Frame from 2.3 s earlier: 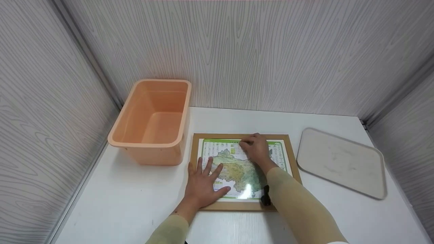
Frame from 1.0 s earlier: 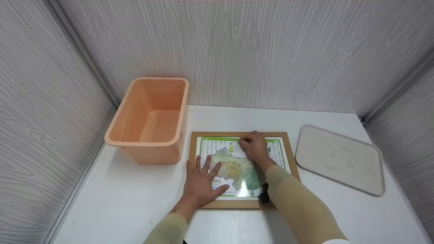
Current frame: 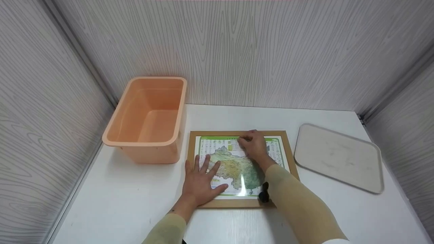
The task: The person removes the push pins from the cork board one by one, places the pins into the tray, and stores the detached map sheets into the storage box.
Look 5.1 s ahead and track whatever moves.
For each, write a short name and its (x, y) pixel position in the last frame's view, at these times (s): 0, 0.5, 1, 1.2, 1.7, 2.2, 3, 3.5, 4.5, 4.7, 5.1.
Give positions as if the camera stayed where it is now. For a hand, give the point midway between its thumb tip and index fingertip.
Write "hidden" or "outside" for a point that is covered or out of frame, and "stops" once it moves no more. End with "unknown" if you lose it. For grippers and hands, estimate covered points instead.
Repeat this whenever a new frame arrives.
small metal push pin: (239, 139) (240, 138) (244, 136) (248, 134) (261, 135) (277, 136) (308, 142) (318, 146) (319, 152) stops
right hand: (235, 135) (236, 134) (240, 132) (243, 131) (257, 131) (273, 132) (305, 138) (314, 142) (319, 143) (319, 142) (315, 140)

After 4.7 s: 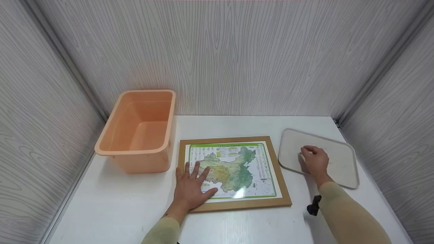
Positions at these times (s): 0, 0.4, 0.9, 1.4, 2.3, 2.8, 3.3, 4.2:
right hand: (299, 145) (296, 143) (281, 140) (263, 139) (256, 139) (256, 140) (257, 140) (255, 135)

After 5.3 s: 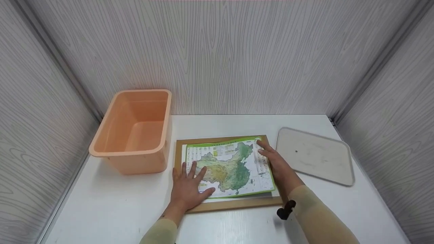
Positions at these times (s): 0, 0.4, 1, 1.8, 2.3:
right hand: (254, 140) (255, 146) (258, 150) (258, 152) (265, 149)

